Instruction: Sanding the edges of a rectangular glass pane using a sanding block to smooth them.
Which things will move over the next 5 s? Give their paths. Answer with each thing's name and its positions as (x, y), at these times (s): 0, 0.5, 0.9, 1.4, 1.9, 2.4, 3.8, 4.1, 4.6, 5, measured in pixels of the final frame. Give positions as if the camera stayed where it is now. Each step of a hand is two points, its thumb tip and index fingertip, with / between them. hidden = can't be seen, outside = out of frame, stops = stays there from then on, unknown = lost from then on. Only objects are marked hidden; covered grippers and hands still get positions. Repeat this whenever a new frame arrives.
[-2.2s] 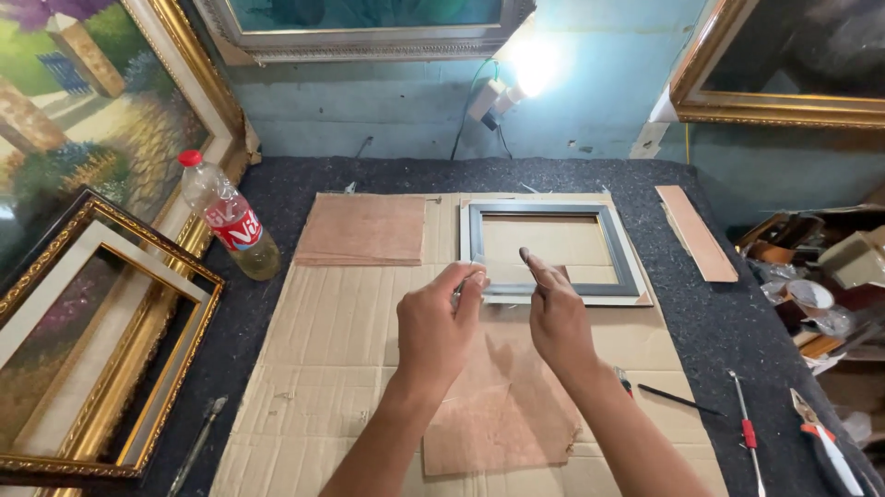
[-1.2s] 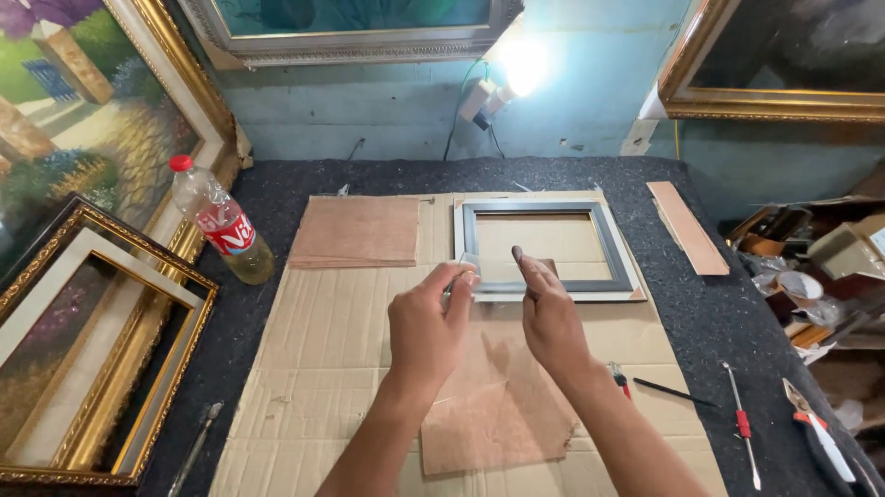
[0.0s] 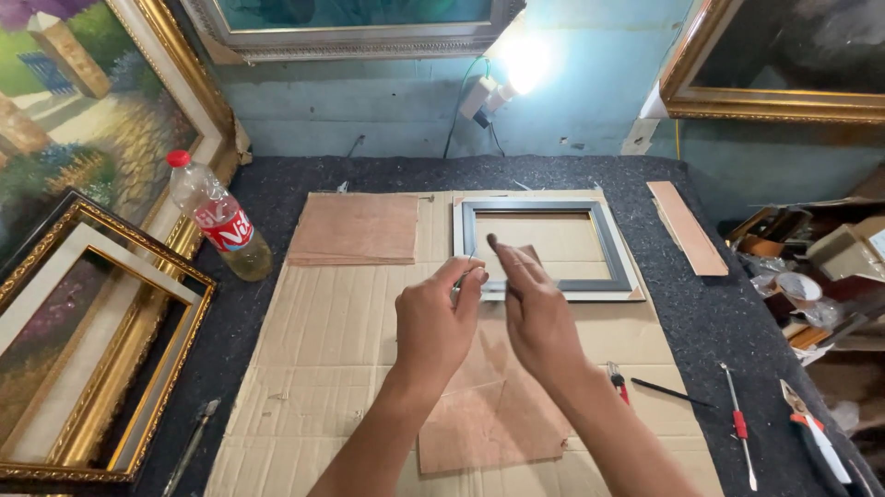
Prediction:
clear rectangular glass pane: (491, 331) (501, 333) (505, 331) (509, 330) (508, 328) (508, 325) (498, 328) stops
dark brown sanding block: (509, 253) (543, 260) (568, 273) (573, 275) (572, 275) (573, 274) (500, 242) (539, 259) (520, 255) (533, 259)
right hand: (512, 288)/(491, 238) (531, 291)/(525, 245) (555, 303)/(556, 257) (562, 307)/(567, 259) (557, 305)/(563, 259) (559, 304)/(564, 259) (508, 289)/(487, 233) (534, 290)/(517, 242) (521, 287)/(496, 239) (538, 286)/(516, 245)

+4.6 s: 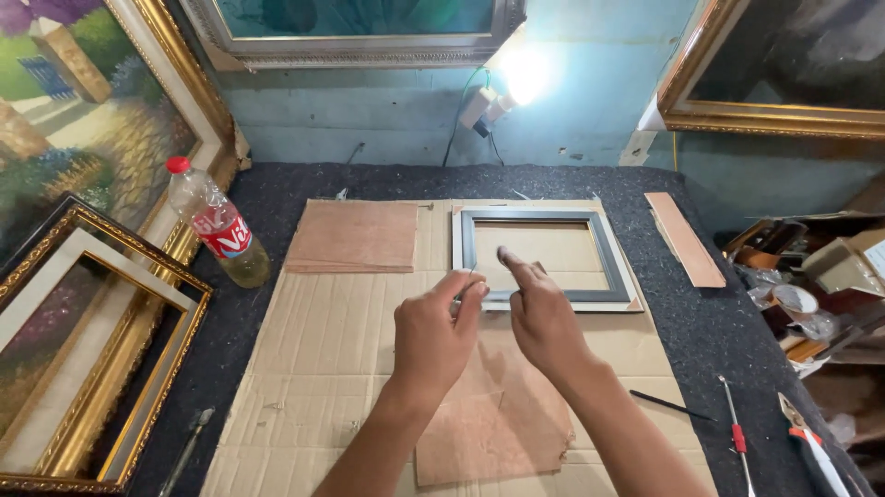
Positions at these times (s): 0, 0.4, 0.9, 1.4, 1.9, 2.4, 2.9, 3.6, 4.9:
dark brown sanding block: (517, 264) (530, 268) (509, 243) (496, 251) (551, 279) (556, 275) (537, 259) (568, 277) (566, 279)
left hand: (480, 282)/(487, 280) (474, 283)/(482, 279) (498, 291)/(506, 285) (486, 293)/(490, 286) (489, 282)/(492, 277) (486, 286)/(492, 283) (489, 280)/(491, 277) stops
right hand: (519, 295)/(493, 248) (535, 295)/(514, 254) (522, 282)/(483, 240) (512, 299)/(471, 255) (547, 307)/(541, 262) (547, 314)/(545, 260) (534, 314)/(530, 246) (556, 318)/(563, 263) (546, 314)/(556, 263)

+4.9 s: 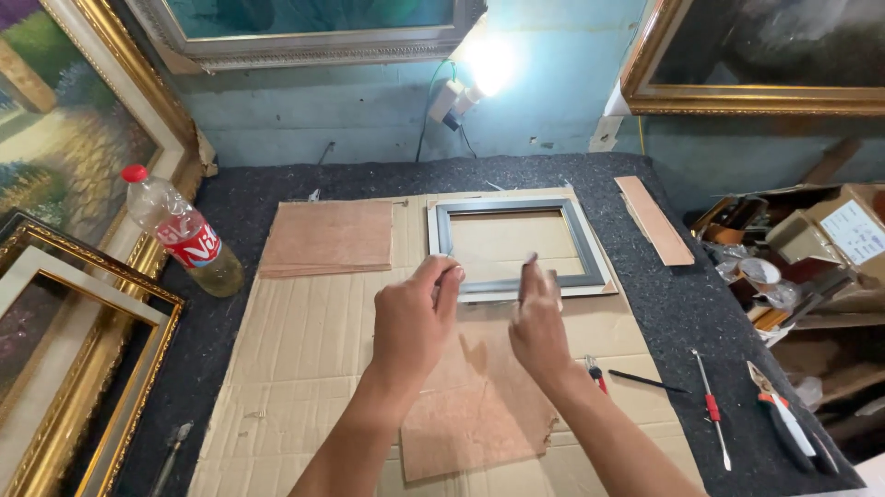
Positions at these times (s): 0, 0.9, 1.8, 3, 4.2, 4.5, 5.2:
clear rectangular glass pane: (477, 330) (472, 327) (466, 325) (476, 323) (453, 333) (464, 326) (468, 325)
dark brown sanding block: (539, 271) (510, 254) (515, 261) (491, 238) (454, 241) (499, 258) (468, 235)
left hand: (458, 270)/(459, 269) (455, 265)/(455, 264) (443, 266)/(444, 261) (466, 261)/(464, 264) (437, 273)/(439, 267) (441, 266)/(443, 264) (457, 270)/(456, 265)
right hand: (522, 306)/(529, 255) (500, 297)/(502, 245) (503, 294)/(504, 247) (479, 281)/(477, 228) (450, 288)/(434, 236) (487, 286)/(477, 243) (465, 279)/(454, 230)

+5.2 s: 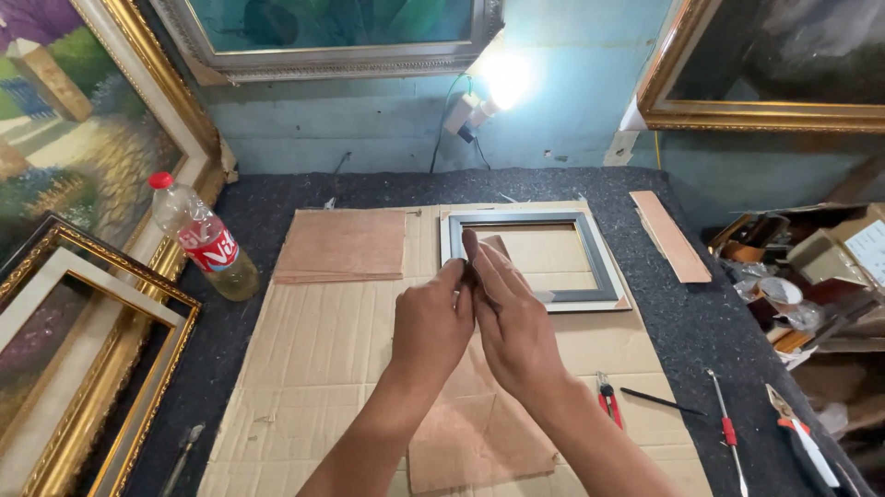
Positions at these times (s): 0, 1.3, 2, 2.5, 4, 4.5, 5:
clear rectangular glass pane: (480, 338) (517, 340) (500, 336) (464, 348) (469, 351) (472, 348) (475, 346)
dark brown sanding block: (483, 248) (529, 274) (532, 275) (472, 272) (461, 264) (495, 268) (533, 277)
left hand: (470, 283)/(469, 278) (494, 297)/(488, 303) (475, 291)/(475, 300) (442, 298)/(445, 306) (453, 302)/(457, 306) stops
right hand: (478, 292)/(468, 243) (527, 314)/(516, 268) (526, 306)/(517, 261) (474, 310)/(462, 265) (487, 317)/(449, 255) (508, 313)/(479, 261) (534, 309)/(513, 267)

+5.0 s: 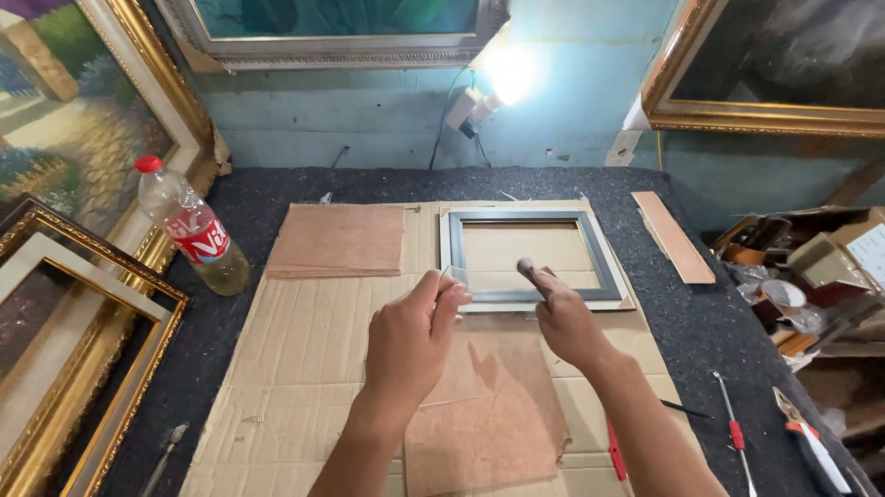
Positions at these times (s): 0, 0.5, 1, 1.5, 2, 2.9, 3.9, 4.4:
clear rectangular glass pane: (477, 342) (491, 338) (492, 333) (489, 340) (479, 345) (467, 342) (455, 336) (460, 338)
dark brown sanding block: (535, 273) (553, 276) (559, 277) (553, 277) (527, 268) (499, 264) (446, 248) (472, 250)
left hand: (457, 288)/(459, 299) (475, 282)/(472, 295) (477, 275)/(473, 287) (476, 280)/(470, 294) (460, 282)/(460, 294) (446, 285)/(448, 293) (428, 297)/(435, 297) (443, 292)/(446, 295)
right hand: (536, 307)/(515, 263) (554, 308)/(537, 266) (559, 311)/(546, 268) (550, 313)/(536, 263) (528, 315)/(511, 259) (502, 306)/(480, 255) (461, 297)/(418, 244) (488, 300)/(460, 238)

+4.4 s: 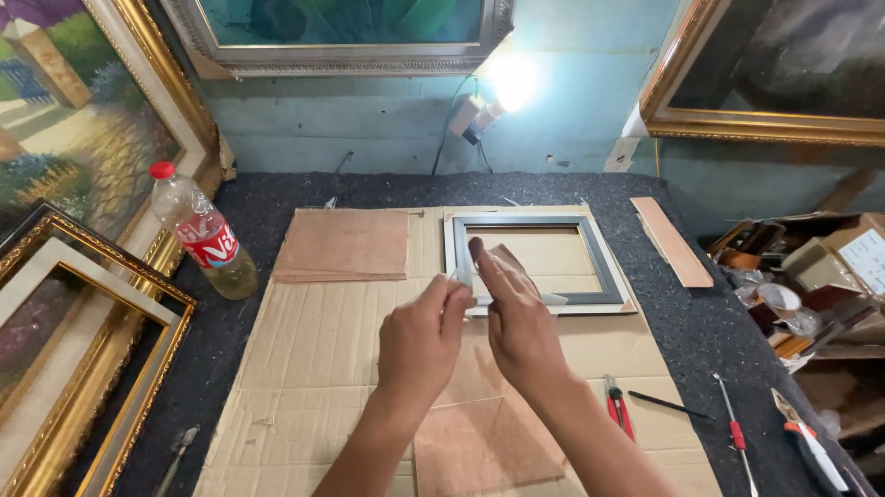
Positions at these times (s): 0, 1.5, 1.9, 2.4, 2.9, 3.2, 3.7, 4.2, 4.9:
clear rectangular glass pane: (478, 341) (460, 334) (461, 338) (457, 339) (459, 332) (456, 331) (450, 328) (456, 330) (460, 332)
dark brown sanding block: (488, 255) (479, 260) (538, 275) (534, 279) (503, 268) (477, 263) (444, 252) (448, 241) (477, 259)
left hand: (462, 296)/(463, 300) (430, 283)/(436, 296) (427, 287)/(434, 302) (428, 288)/(428, 292) (431, 280)/(431, 285) (428, 282)/(432, 286) (424, 282)/(429, 297) (437, 281)/(438, 293) (428, 282)/(434, 296)
right hand: (503, 304)/(477, 244) (483, 296)/(465, 251) (531, 295)/(525, 258) (519, 306)/(512, 264) (494, 302)/(483, 253) (479, 302)/(465, 253) (456, 295)/(434, 243) (457, 285)/(438, 235) (489, 294)/(461, 250)

